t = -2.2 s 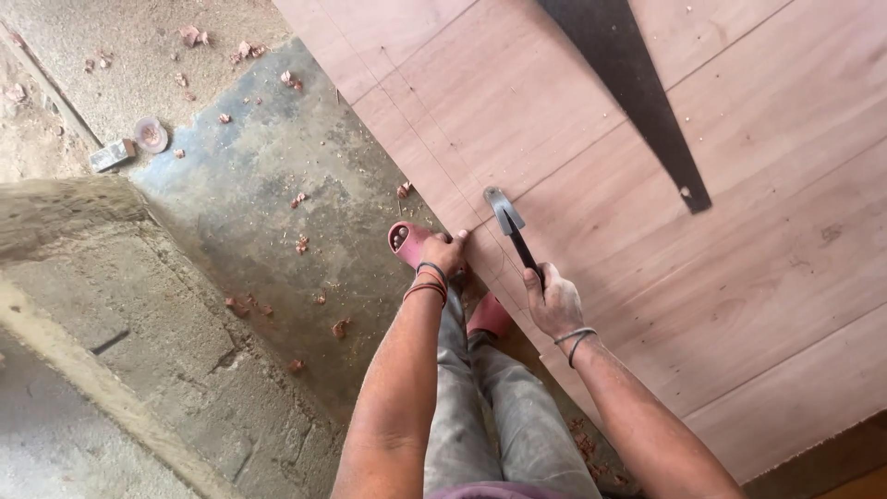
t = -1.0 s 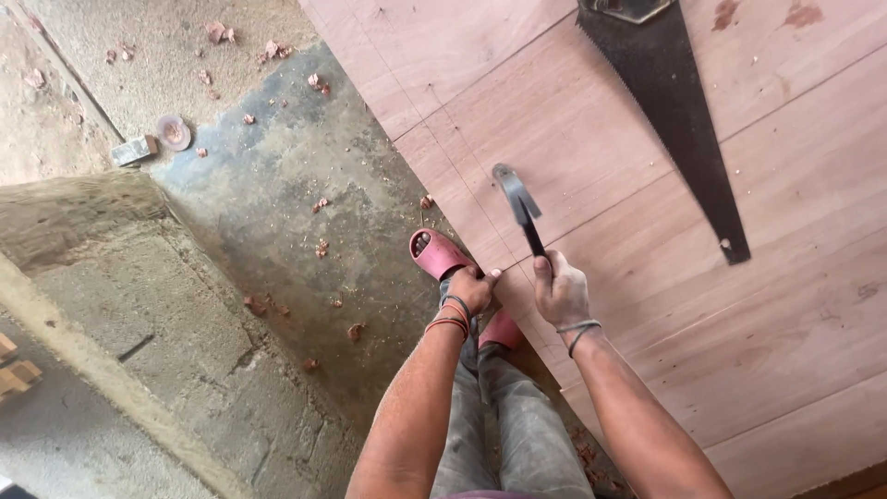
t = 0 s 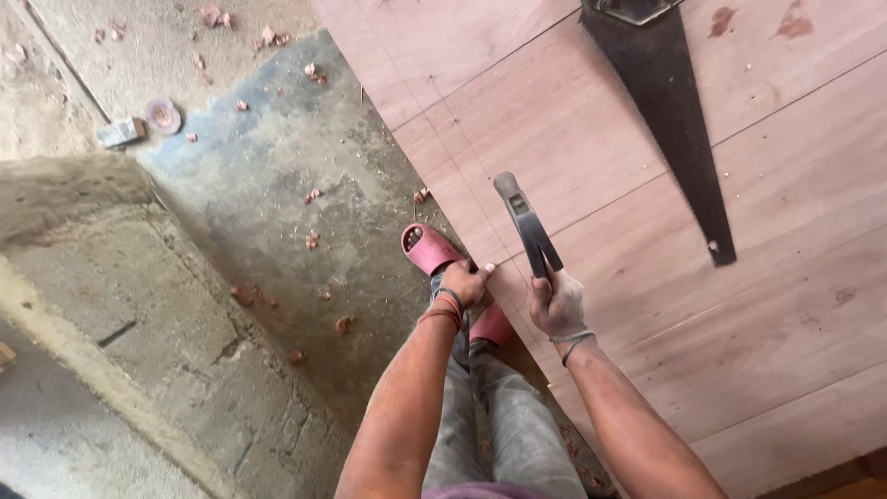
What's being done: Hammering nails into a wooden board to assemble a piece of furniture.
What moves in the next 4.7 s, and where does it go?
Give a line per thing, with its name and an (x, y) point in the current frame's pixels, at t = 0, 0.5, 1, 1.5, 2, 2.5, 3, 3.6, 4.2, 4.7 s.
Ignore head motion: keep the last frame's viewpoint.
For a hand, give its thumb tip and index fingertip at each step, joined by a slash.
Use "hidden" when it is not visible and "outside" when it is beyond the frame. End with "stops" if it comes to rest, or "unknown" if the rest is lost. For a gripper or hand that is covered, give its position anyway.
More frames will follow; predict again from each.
claw hammer with black handle: (531, 241) (521, 227) (520, 207) (519, 184) (502, 173) (494, 172) (472, 128) (469, 112) (468, 125) (469, 121)
right hand: (535, 267)/(533, 258) (525, 248)/(533, 256) (514, 234)/(511, 215) (509, 211)/(511, 195) (505, 207)/(505, 208) (496, 189)/(508, 201) (477, 163)/(480, 166) (474, 135)/(489, 159) (475, 151)/(487, 164) (472, 141)/(489, 158)

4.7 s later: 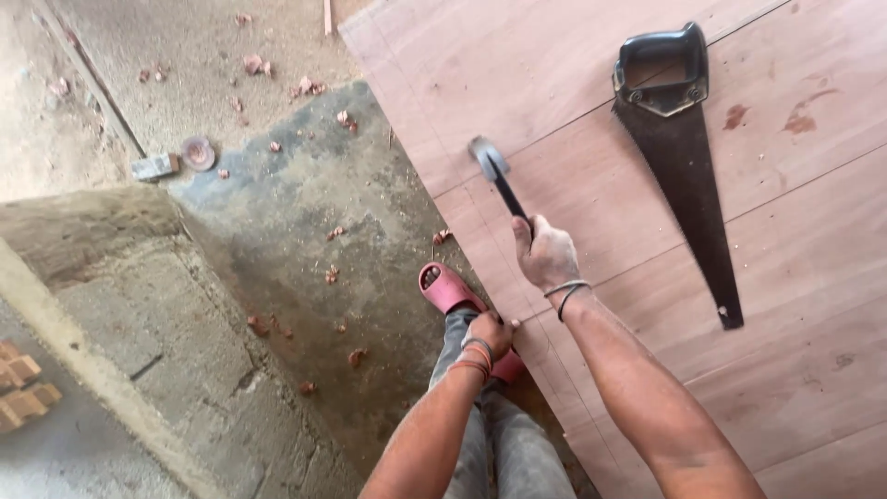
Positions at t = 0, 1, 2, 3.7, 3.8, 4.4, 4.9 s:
claw hammer with black handle: (510, 201) (468, 131) (475, 130) hidden hidden (596, 412) (617, 343)
left hand: (517, 319)/(500, 320) (500, 286)/(482, 291) (501, 285)/(482, 289) outside outside (302, 408)/(309, 397) (500, 356)/(506, 321)
right hand: (514, 221)/(525, 233) (478, 150)/(485, 165) (478, 151)/(487, 167) unknown

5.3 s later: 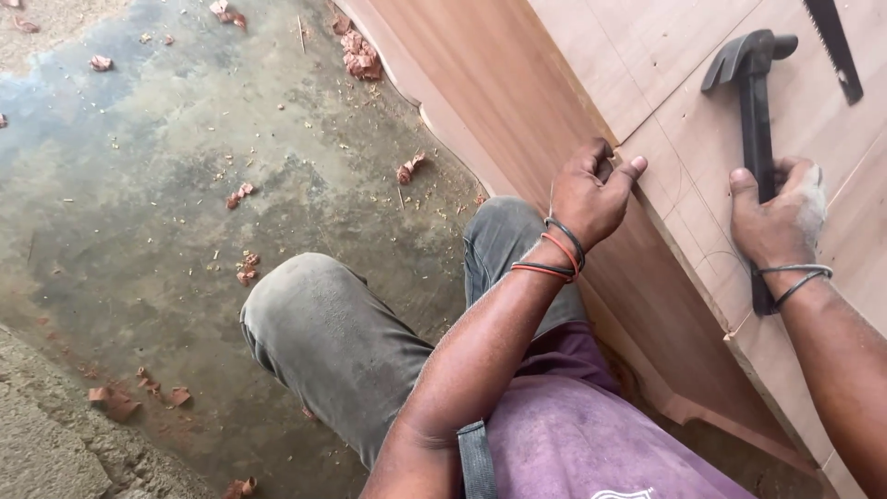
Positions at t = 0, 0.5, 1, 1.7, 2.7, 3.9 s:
claw hammer with black handle: (757, 150) (759, 141) (757, 146) (748, 148) (754, 135) (744, 134)
left hand: (641, 161)/(613, 172) (643, 156)/(613, 169) (649, 160)/(603, 177) (631, 159)/(596, 181) (639, 155)/(612, 179) (627, 151)/(600, 175)
right hand: (743, 186)/(774, 179) (742, 182)/(773, 176) (736, 184)/(770, 179) (729, 179)/(764, 176) (733, 172)/(769, 165) (726, 168)/(758, 163)

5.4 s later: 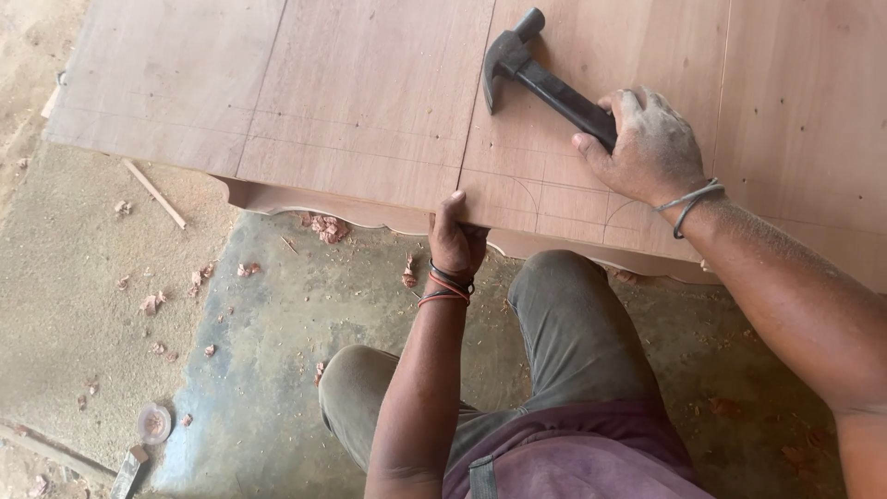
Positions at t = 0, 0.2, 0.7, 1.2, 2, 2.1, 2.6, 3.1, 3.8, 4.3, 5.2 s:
claw hammer with black handle: (571, 105) (572, 104) (571, 101) (540, 150) (676, 101) (688, 98) (704, 108) (731, 107) (731, 107) (731, 107) (720, 72)
left hand: (457, 195)/(464, 201) (457, 194)/(463, 197) (456, 192)/(462, 190) (455, 192)/(454, 192) (456, 190)/(457, 197) (455, 191)/(457, 198) (454, 194)/(448, 209) (520, 315)/(544, 282) (589, 283)/(603, 291) (562, 228)/(559, 225) (463, 92)/(453, 97)
right hand: (580, 142)/(607, 108) (580, 142)/(605, 103) (582, 138)/(607, 107) (566, 173)/(592, 184) (665, 128)/(703, 97) (681, 126)/(720, 96) (685, 128)/(721, 103) (547, 333)/(543, 305) (589, 304)/(599, 289) (581, 224)/(585, 232) (720, 85)/(736, 52)

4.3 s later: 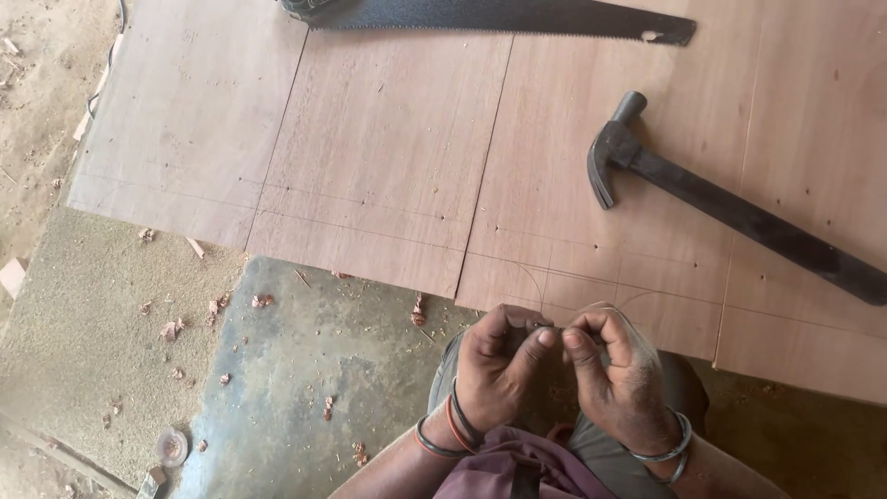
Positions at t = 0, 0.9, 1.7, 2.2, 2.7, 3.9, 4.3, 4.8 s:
claw hammer with black handle: (723, 208) (722, 167) (846, 167) (846, 167) (846, 167) (732, 132) (642, 152) (572, 156)
small metal nail: (557, 328) hidden hidden hidden hidden (463, 196) (465, 199) hidden
left hand: (549, 336)/(548, 329) (460, 177)/(450, 180) outside unknown
right hand: (569, 332)/(574, 335) (721, 184)/(740, 148) unknown

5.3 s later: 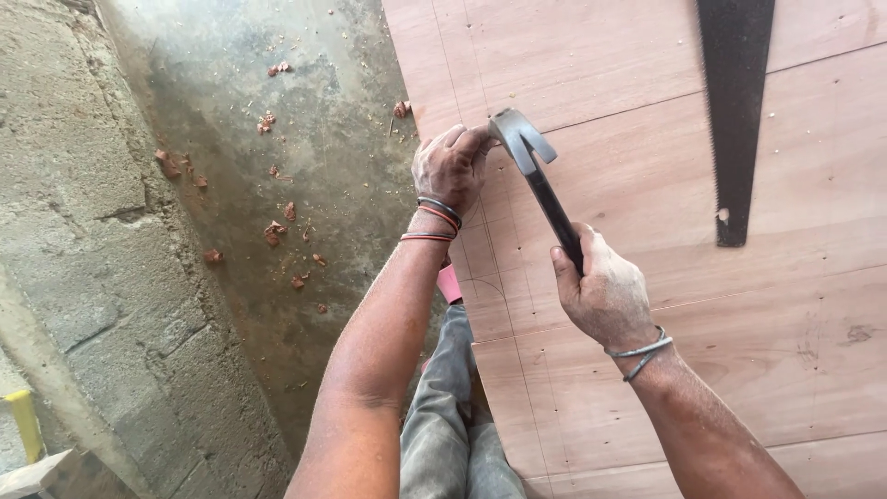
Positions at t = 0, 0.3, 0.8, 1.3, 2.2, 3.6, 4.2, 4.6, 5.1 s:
claw hammer with black handle: (550, 205) (570, 226) (561, 227) (559, 207) (555, 202) (579, 220) (599, 222) (554, 201) (553, 194)
left hand: (492, 141)/(489, 137) (491, 140)/(492, 137) (489, 142)/(492, 136) (488, 143)/(491, 136) (492, 141)/(490, 135) (435, 150)/(436, 178) (434, 150)/(437, 171) stops
right hand: (557, 249)/(571, 229) (567, 261)/(585, 236) (560, 268)/(578, 243) (558, 247)/(577, 228) (558, 244)/(575, 233) (569, 272)/(594, 239) (577, 279)/(594, 255) (557, 248)/(574, 235) (557, 240)/(571, 232)

